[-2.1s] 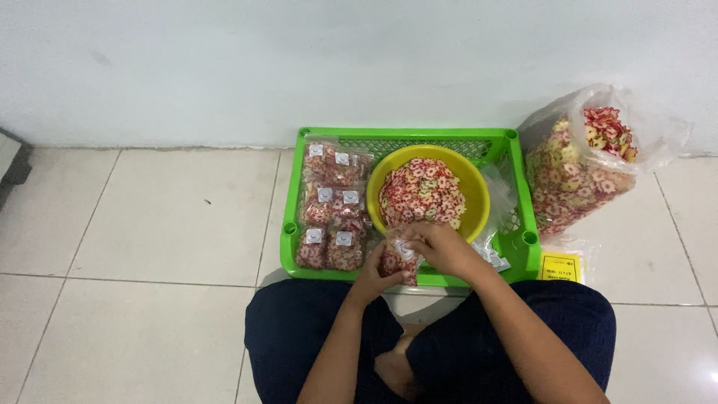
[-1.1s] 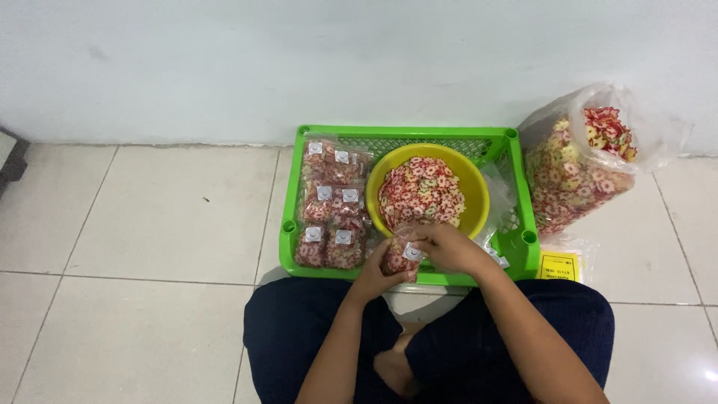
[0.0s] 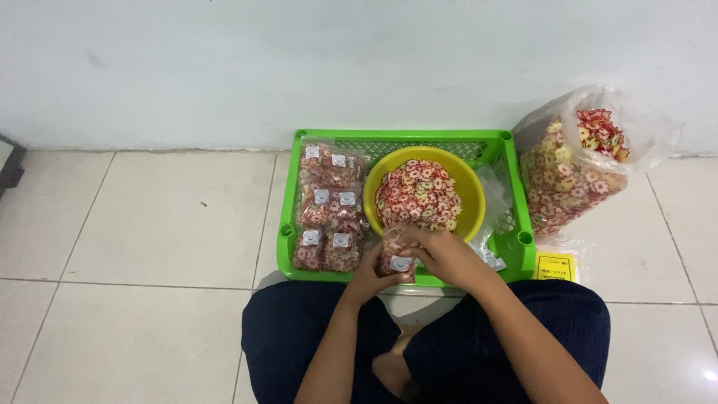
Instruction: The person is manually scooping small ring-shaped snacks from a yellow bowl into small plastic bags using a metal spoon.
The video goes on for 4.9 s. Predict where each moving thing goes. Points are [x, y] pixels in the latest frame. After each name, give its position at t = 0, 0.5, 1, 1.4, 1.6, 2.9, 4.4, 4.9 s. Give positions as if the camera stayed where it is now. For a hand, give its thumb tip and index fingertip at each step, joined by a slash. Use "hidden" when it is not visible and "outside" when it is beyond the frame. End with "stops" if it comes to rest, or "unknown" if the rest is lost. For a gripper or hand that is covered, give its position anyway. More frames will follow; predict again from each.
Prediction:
small labeled bag of snacks: [397, 256] [395, 255] [397, 257] [399, 260] [400, 260] [401, 265] [407, 269] [403, 277]
left hand: [407, 277]/[401, 241] [402, 276]/[392, 241] [404, 279]/[396, 246] [407, 281]/[400, 247] [408, 282]/[401, 247] [391, 261]/[392, 257] [386, 263]/[388, 259] [398, 270]/[392, 267]
right hand: [407, 252]/[400, 239] [421, 248]/[423, 234] [423, 250]/[428, 246] [420, 253]/[425, 247] [427, 250]/[433, 246] [417, 271]/[413, 262] [424, 269]/[424, 260] [417, 272]/[416, 266]

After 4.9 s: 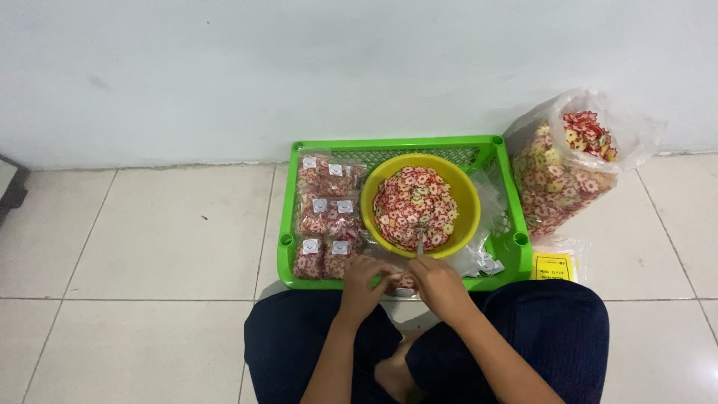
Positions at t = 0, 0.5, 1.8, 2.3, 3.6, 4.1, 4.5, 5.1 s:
small labeled bag of snacks: [402, 283] [390, 276] [312, 254] stops
small clear plastic bag: hidden hidden [379, 264] [380, 269] [378, 279] [380, 279] [384, 282] [387, 276]
left hand: [396, 276]/[390, 273] [378, 273]/[376, 267] [359, 256]/[330, 237] [381, 274]/[375, 262] [380, 281]/[372, 263] [387, 281]/[376, 262] [390, 285]/[388, 266] [404, 279]/[388, 253]
right hand: [414, 277]/[414, 271] [412, 276]/[410, 270] [396, 288]/[388, 270] [399, 286]/[387, 269] [393, 288]/[393, 268] [391, 303]/[387, 266] [398, 291]/[392, 267] [406, 265]/[397, 251]

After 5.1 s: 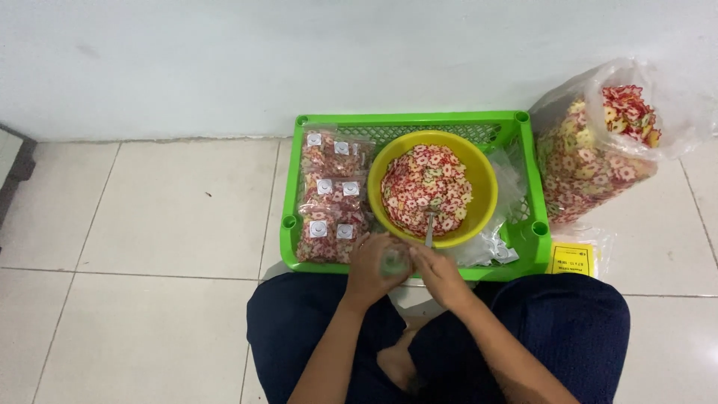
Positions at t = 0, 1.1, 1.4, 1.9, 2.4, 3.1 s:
small clear plastic bag: [394, 263] [396, 246] [396, 245] stops
metal spoon: [431, 226] [446, 212] [441, 210] [427, 227] [443, 212] [450, 215]
left hand: [412, 267]/[396, 239] [412, 256]/[393, 223] [413, 253]/[389, 221] [413, 249]/[389, 221] [409, 248]/[389, 222] [416, 249]/[390, 218]
right hand: [414, 253]/[406, 237] [457, 209]/[447, 212] [469, 206]/[453, 209] [455, 223]/[443, 223] [457, 209]/[455, 218] [489, 208]/[471, 210]

